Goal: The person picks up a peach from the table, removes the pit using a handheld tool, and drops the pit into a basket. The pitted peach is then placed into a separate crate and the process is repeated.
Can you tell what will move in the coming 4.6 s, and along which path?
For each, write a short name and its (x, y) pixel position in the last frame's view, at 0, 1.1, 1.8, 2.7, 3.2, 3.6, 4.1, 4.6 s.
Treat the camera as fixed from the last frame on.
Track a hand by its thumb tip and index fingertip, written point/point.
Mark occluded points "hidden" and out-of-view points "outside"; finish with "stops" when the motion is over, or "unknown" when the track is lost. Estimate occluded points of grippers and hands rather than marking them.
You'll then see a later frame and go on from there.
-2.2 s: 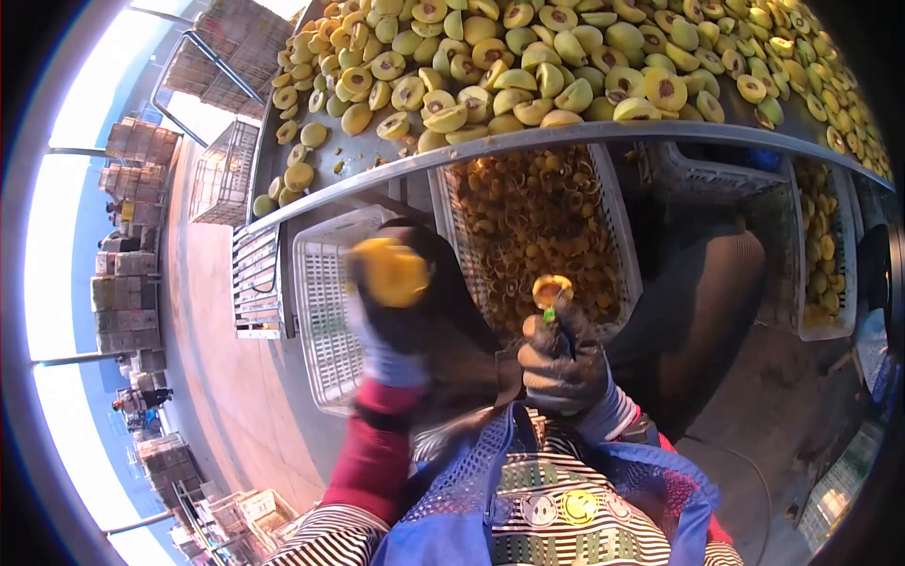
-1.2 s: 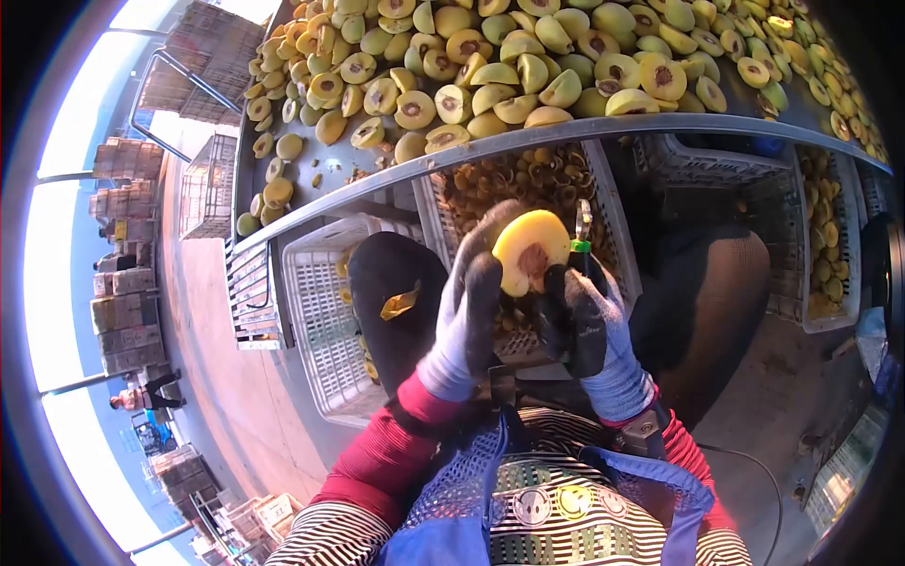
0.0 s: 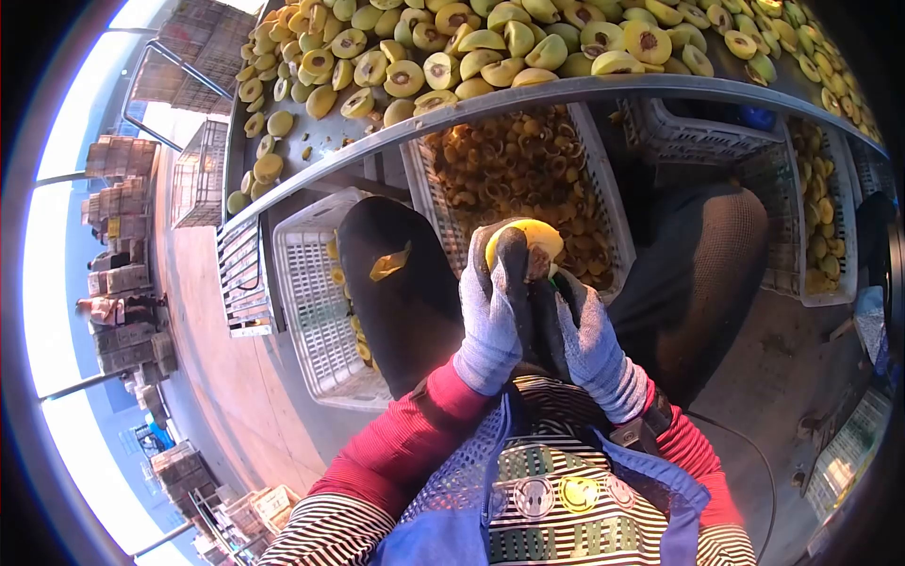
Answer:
green-handled pitting tool: (553, 272) (542, 273) (493, 240) (493, 250) (515, 257) (527, 259) (518, 283) (507, 233)
yellow peach half: (525, 245) (437, 261) hidden hidden hidden hidden hidden hidden
yellow peach half: (358, 103) (358, 103) (362, 95) (465, 223) (493, 229) (506, 234) (514, 242) (448, 246)
peach pit: (536, 262) (535, 249) (488, 223) hidden hidden hidden hidden hidden
left hand: (510, 235)/(524, 228) (408, 243)/(443, 237) (378, 88)/(374, 86) (438, 207)/(473, 202) (477, 207)/(499, 209) (500, 212)/(510, 219) (483, 214)/(521, 232) (462, 247)/(460, 225)
right hand: (548, 304)/(546, 270) (560, 261)/(551, 310) (506, 233)/(482, 271) (483, 272)/(486, 254) (514, 294)/(510, 252) (522, 300)/(520, 275) (545, 256)/(539, 313) (480, 251)/(487, 231)

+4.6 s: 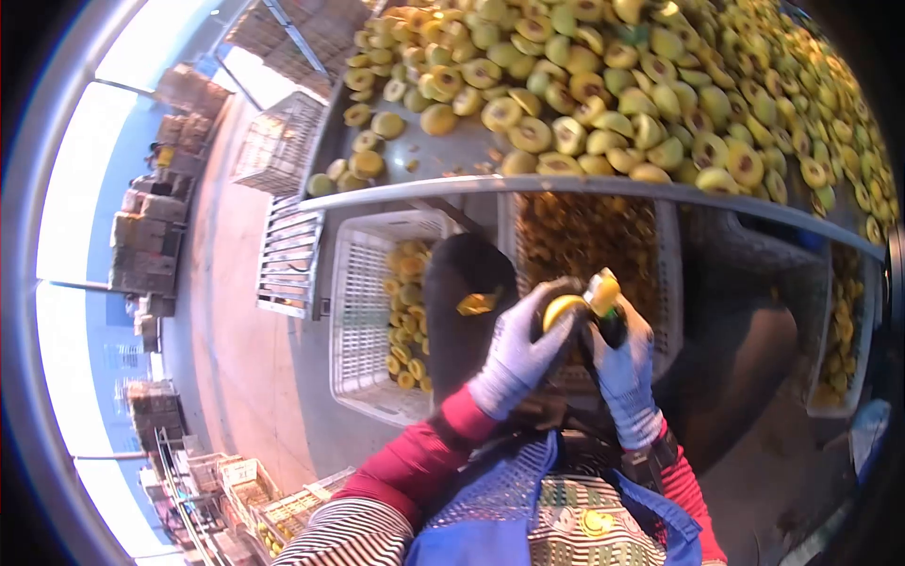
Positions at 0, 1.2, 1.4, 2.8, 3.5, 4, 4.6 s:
green-handled pitting tool: (609, 311) (591, 292) (604, 283) (618, 335) (601, 358) (593, 359) (599, 332)
yellow peach half: hidden (489, 165) (491, 144) (623, 321) (568, 330) (560, 348) (564, 341)
left hand: (574, 314)/(573, 294) (492, 136)/(473, 122) (500, 120)/(490, 115) (621, 299)/(625, 292) (555, 296)/(560, 292) (550, 319)/(551, 315) (544, 322)/(550, 315)
right hand: (582, 320)/(593, 305) (585, 296)/(577, 302) (603, 295)/(584, 291) (626, 353)/(595, 383) (602, 379)/(605, 351) (610, 382)/(604, 344) (615, 352)/(605, 320)

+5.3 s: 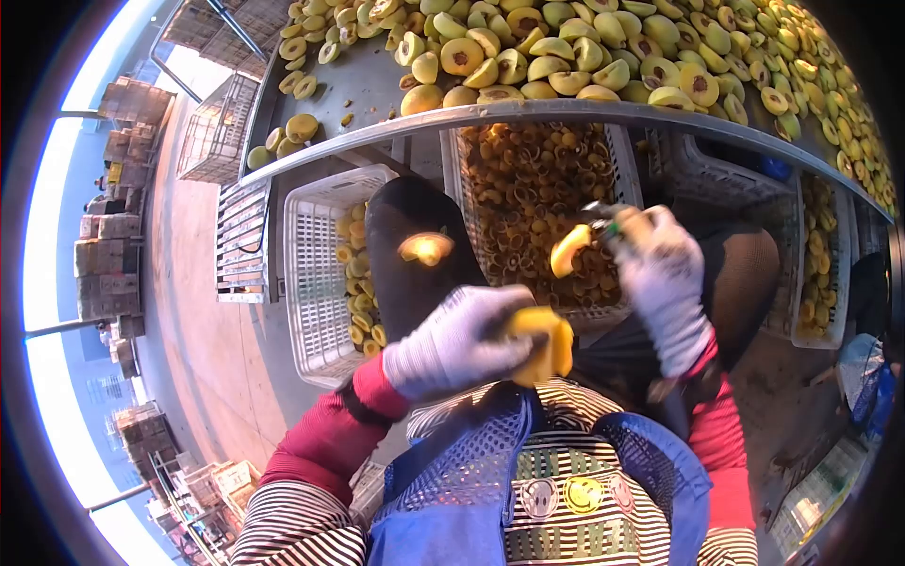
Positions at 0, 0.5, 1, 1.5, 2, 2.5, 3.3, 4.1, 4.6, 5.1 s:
green-handled pitting tool: (608, 224) (553, 281) (592, 255) (584, 240) (601, 221) (607, 214) (560, 250) (547, 252) (569, 239) (580, 213)
yellow peach half: (539, 345) (495, 273) (395, 243) hidden hidden hidden hidden hidden hidden hidden
yellow peach half: (421, 100) (421, 100) (421, 100) (424, 96) (402, 96) (418, 81) (558, 218) hidden hidden hidden
yellow peach half: hidden hidden hidden hidden hidden hidden (426, 85) (426, 85) (413, 96) (576, 172)
left hand: (526, 315)/(522, 290) (482, 292)/(487, 239) (396, 266)/(374, 224) (429, 107)/(408, 89) (422, 104)/(399, 89) (430, 98)/(419, 66) (566, 202)/(565, 182) (435, 105)/(406, 94) (425, 109)/(405, 81) (560, 150)/(578, 154)
right hand: (613, 253)/(611, 221) (564, 293)/(558, 268) (587, 264)/(597, 253) (581, 266)/(591, 231) (599, 246)/(602, 212) (601, 233)/(596, 221) (584, 262)/(551, 268) (564, 246)/(539, 277) (580, 236)/(552, 263) (586, 228)/(586, 230)

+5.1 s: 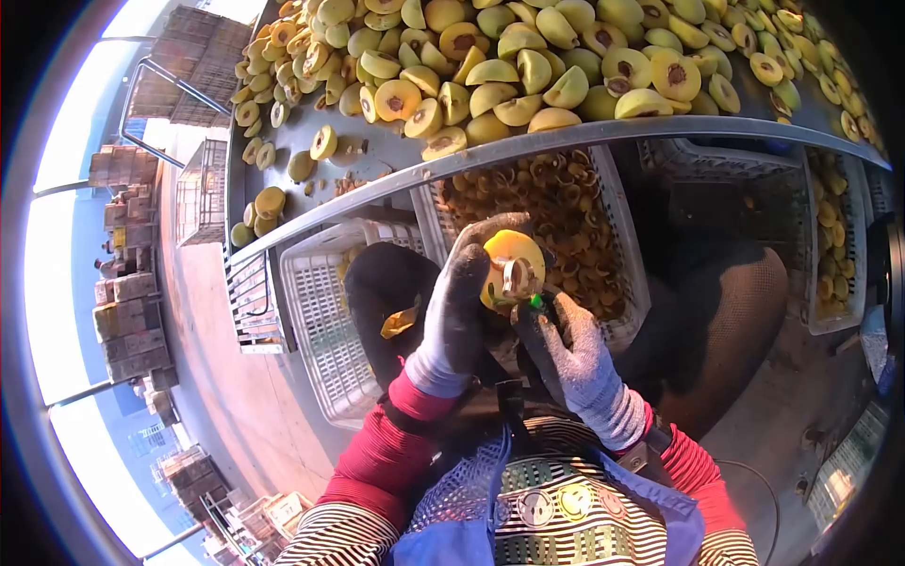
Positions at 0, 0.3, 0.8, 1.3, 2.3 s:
green-handled pitting tool: (532, 297) (537, 339) (598, 307) (563, 352) (556, 356)
yellow peach half: (511, 269) (527, 314) (529, 332) (548, 327) (308, 310)
left hand: (486, 250)/(523, 227) (520, 290)/(530, 279) (525, 309)/(538, 292) (518, 313)/(538, 299) (328, 317)/(309, 307)
right hand: (537, 318)/(541, 312) (529, 361)/(528, 345) (572, 337)/(578, 309) (554, 377)/(561, 349) (569, 341)/(562, 396)

